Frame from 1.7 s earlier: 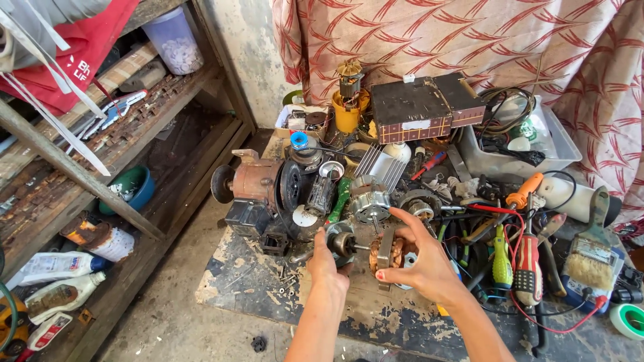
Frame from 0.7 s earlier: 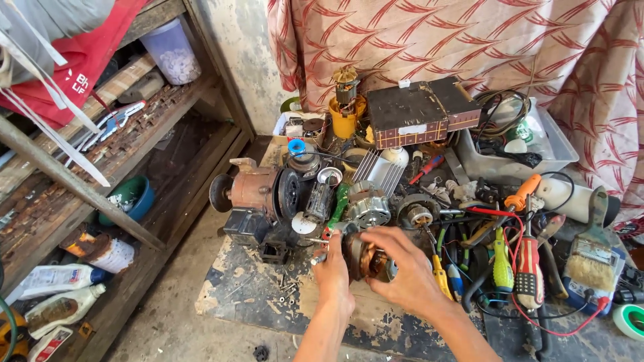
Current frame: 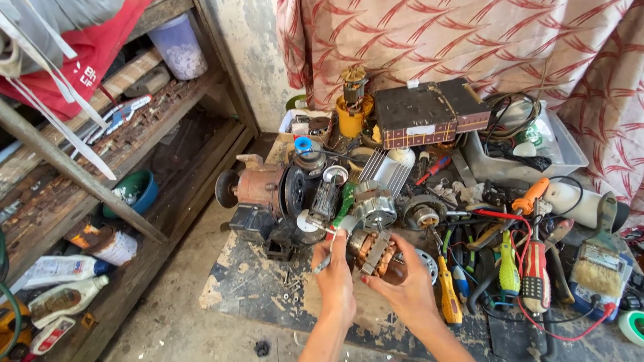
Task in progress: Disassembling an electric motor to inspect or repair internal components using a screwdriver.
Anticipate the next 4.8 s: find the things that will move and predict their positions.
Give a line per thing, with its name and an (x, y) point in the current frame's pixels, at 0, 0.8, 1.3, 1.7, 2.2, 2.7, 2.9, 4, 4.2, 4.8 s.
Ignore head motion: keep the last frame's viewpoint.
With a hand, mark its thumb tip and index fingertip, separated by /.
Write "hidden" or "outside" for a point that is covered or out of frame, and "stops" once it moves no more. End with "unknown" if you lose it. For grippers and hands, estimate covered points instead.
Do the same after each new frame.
copper-wound motor stator: (375, 252) (384, 253) (377, 253) (398, 260) (406, 238) (364, 241) (360, 246) (363, 231) (363, 224) (360, 232)
motor end housing with rotor and shaft: (346, 239) (353, 240) (352, 241) (333, 248) (342, 247) (350, 261) (345, 265) (353, 255) stops
left hand: (340, 233)/(339, 252) (343, 234)/(346, 247) (345, 232)/(344, 247) (314, 236)/(314, 245) (322, 245)/(339, 245) (332, 246)/(354, 242) (325, 248)/(350, 250) (334, 237)/(344, 242) stops
right hand: (363, 276)/(389, 234) (380, 262)/(388, 235) (362, 275)/(395, 233) (398, 266)/(407, 238) (404, 256)/(427, 231) (355, 268)/(384, 231) (355, 264)/(372, 226) (366, 247)/(348, 219) (366, 239)/(351, 212) (349, 253)/(358, 194)

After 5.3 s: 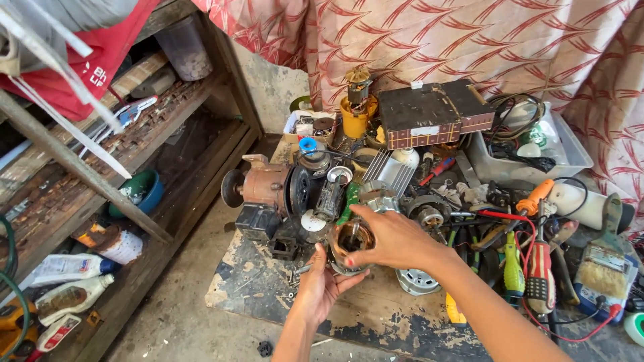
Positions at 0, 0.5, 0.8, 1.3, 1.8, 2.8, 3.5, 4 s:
copper-wound motor stator: (353, 240) (351, 236) (355, 242) (354, 240) (353, 240) (360, 242) (363, 241) (367, 245)
left hand: (321, 242)/(342, 240) (325, 239)/(346, 240) (328, 240)/(334, 243) (325, 240)/(346, 244) (323, 239)/(328, 240) (331, 241)/(341, 251) (330, 239)/(342, 250) (338, 244)/(346, 254)
right hand: (345, 265)/(350, 206) (336, 255)/(354, 212) (360, 267)/(342, 215) (369, 262)/(332, 224) (361, 256)/(349, 206) (352, 263)/(357, 193) (357, 265)/(359, 187) (360, 270)/(363, 229)

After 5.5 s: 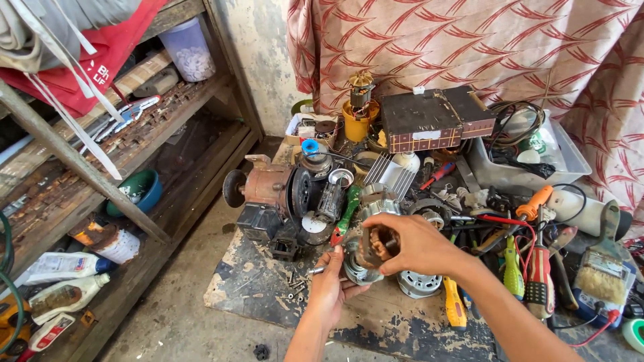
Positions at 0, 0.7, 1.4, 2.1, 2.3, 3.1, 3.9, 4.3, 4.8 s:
copper-wound motor stator: (375, 245) (373, 250) (374, 250) (413, 230) (410, 260) (372, 250) (364, 243) (368, 232) (374, 236)
right hand: (382, 273)/(365, 229) (385, 273)/(356, 228) (369, 279)/(365, 222) (433, 212)/(401, 212) (424, 232)/(382, 243) (369, 275)/(331, 211) (366, 282)/(357, 203) (357, 254)/(371, 211) (368, 263)/(378, 208)

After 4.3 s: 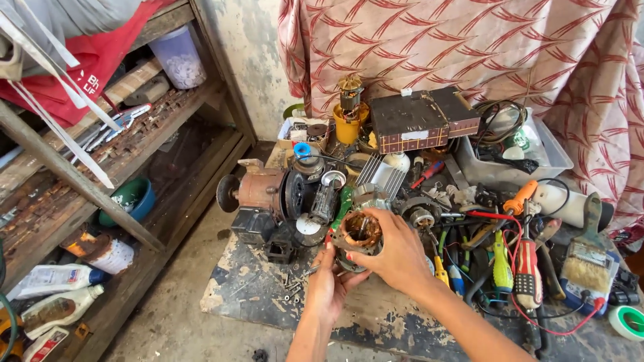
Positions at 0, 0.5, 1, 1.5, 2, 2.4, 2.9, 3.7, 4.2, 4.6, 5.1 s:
copper-wound motor stator: (360, 232) (366, 236) (383, 244) (381, 253) (377, 258) (369, 262) (369, 257) (362, 266) (371, 258) (389, 244) (402, 261)
motor end housing with rotor and shaft: (350, 258) (355, 261) (354, 242) (347, 251) (345, 250) (345, 239) (342, 240) (338, 264) (347, 261) (341, 243) (369, 232)
left hand: (333, 244)/(344, 249) (339, 247)/(346, 255) (346, 233)/(346, 225) (350, 248)/(349, 229) (349, 279)/(343, 226) (355, 258)/(344, 221) (352, 237)/(341, 226) (332, 234)/(337, 244) (339, 232)/(364, 252) (351, 226)/(341, 222) (386, 225)/(341, 194)
right hand: (350, 254)/(363, 212) (361, 262)/(369, 208) (377, 257)/(387, 233) (375, 273)/(388, 236) (368, 278)/(380, 243) (360, 280)/(372, 246) (359, 276)/(372, 241) (379, 254)/(373, 262) (385, 239)/(384, 245) (380, 268)/(393, 224) (398, 268)/(405, 238)

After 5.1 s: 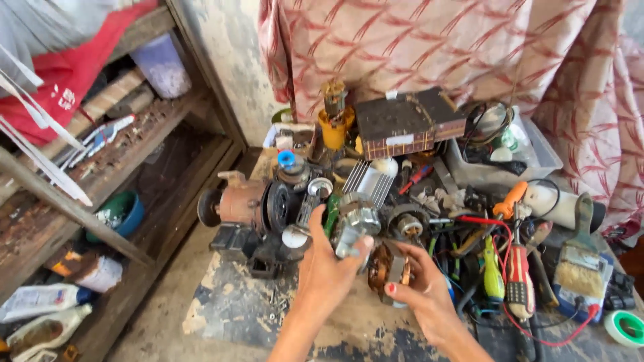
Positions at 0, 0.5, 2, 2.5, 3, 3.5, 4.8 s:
copper-wound motor stator: (389, 271) (376, 279) (368, 260) (386, 260) (374, 264) (372, 264) (351, 270)
motor end housing with rotor and shaft: (351, 244) (340, 257) (313, 248) (330, 252) (320, 254) (320, 253) (312, 268)
left hand: (367, 237)/(322, 205) (362, 262)/(294, 211) (328, 240)/(299, 250) (341, 253)/(311, 250) (331, 253)/(305, 254) (331, 252)/(300, 255) (315, 252)/(299, 250)
right hand: (384, 280)/(393, 246) (374, 287)/(384, 253) (355, 281)/(380, 240) (375, 278)/(391, 232) (358, 295)/(379, 237) (375, 257)/(372, 233) (343, 295)/(358, 239)

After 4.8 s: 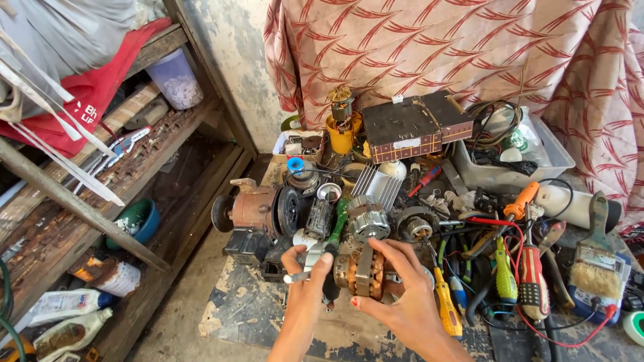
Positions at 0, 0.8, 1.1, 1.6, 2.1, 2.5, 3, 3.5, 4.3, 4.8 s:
copper-wound motor stator: (360, 271) (359, 254) (363, 249) (346, 256) (338, 255) (323, 269) (396, 225) (362, 225) (360, 257) (359, 257)
motor end housing with rotor and shaft: (322, 269) (347, 275) (351, 279) (343, 282) (338, 284) (324, 288) (336, 276) (350, 272) (351, 276) (350, 280)
left hand: (325, 254)/(309, 252) (328, 246)/(347, 263) (341, 245)/(351, 260) (331, 245)/(341, 253) (307, 254)/(333, 263) (323, 289)/(334, 280) (333, 277)/(330, 281) (339, 272)/(335, 269) (343, 273)/(341, 272) (342, 276)/(335, 274)
right hand: (353, 295)/(366, 241) (354, 284)/(348, 211) (347, 275)/(346, 207) (328, 272)/(336, 224) (328, 284)/(334, 218) (321, 299)/(324, 246) (385, 236)/(399, 209) (361, 247)/(338, 211) (372, 282)/(336, 221) (364, 286)/(344, 213)

